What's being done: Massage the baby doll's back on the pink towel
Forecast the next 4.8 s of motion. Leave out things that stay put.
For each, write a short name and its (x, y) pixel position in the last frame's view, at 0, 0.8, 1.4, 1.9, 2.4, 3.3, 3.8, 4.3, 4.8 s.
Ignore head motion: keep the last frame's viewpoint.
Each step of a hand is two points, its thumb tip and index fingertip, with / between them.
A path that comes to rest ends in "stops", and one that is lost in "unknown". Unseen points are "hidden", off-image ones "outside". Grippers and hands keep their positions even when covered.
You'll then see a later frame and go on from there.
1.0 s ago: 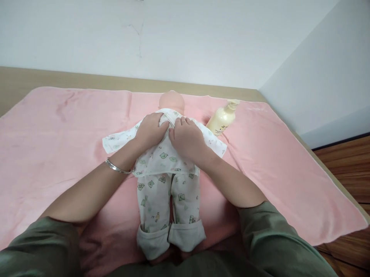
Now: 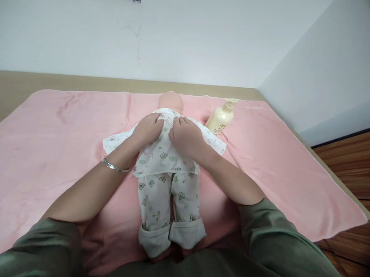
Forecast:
left hand: (161, 119)/(165, 124) (161, 119)/(164, 124) (163, 123)/(166, 127) (163, 125)/(166, 130) (163, 124)/(165, 120) (165, 127)/(167, 122) (166, 127)/(168, 117) (168, 127)/(169, 118) (170, 130)/(166, 115)
right hand: (173, 127)/(176, 121) (173, 119)/(178, 118) (172, 121)/(175, 124) (174, 120)/(179, 119) (174, 131)/(171, 127) (175, 126)/(176, 118) (175, 124)/(174, 120) (175, 121)/(179, 112) (176, 119)/(178, 118)

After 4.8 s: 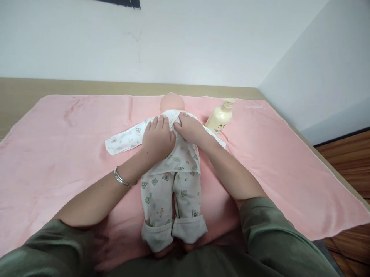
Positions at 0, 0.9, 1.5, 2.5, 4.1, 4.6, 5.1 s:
left hand: (171, 130)/(167, 116) (161, 120)/(163, 121) (163, 122)/(167, 124) unknown
right hand: (176, 120)/(178, 119) (171, 130)/(173, 117) (166, 131)/(165, 117) (174, 122)/(166, 113) (161, 156)/(157, 134) (210, 123)/(208, 94) (207, 81)/(212, 70)

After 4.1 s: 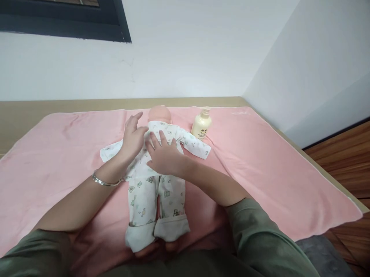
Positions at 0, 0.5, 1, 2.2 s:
left hand: (145, 128)/(144, 114) (170, 109)/(175, 105) unknown
right hand: (148, 162)/(145, 142) (189, 129)/(185, 105) (184, 94)/(189, 86) (190, 105)/(193, 105)

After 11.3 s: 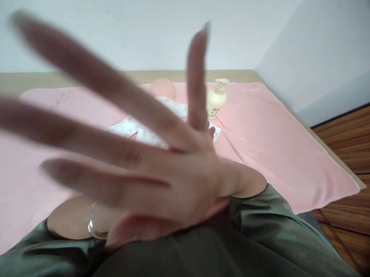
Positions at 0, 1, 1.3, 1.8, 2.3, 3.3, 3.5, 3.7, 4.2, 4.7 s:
baby doll in white patterned pajamas: (162, 135) (166, 154) stops
left hand: (141, 144)/(63, 107) (155, 106)/(156, 109) (151, 107)/(158, 108) (149, 109)/(155, 105) (149, 110)/(154, 105) (156, 112)/(158, 104) (151, 107)/(155, 104) (161, 113)/(165, 109) (161, 113)/(163, 110) (158, 112)/(161, 111)

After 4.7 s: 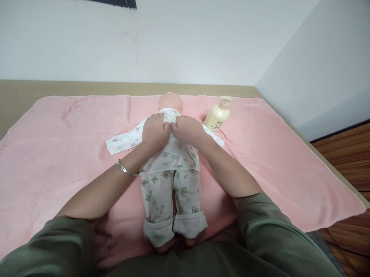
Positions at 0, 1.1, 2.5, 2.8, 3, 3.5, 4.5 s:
right hand: (173, 122)/(176, 128) (170, 122)/(174, 121) (171, 119)/(176, 117) (173, 124)/(177, 124) (172, 118)/(176, 121) (174, 128)/(171, 128) (170, 123)/(177, 119)

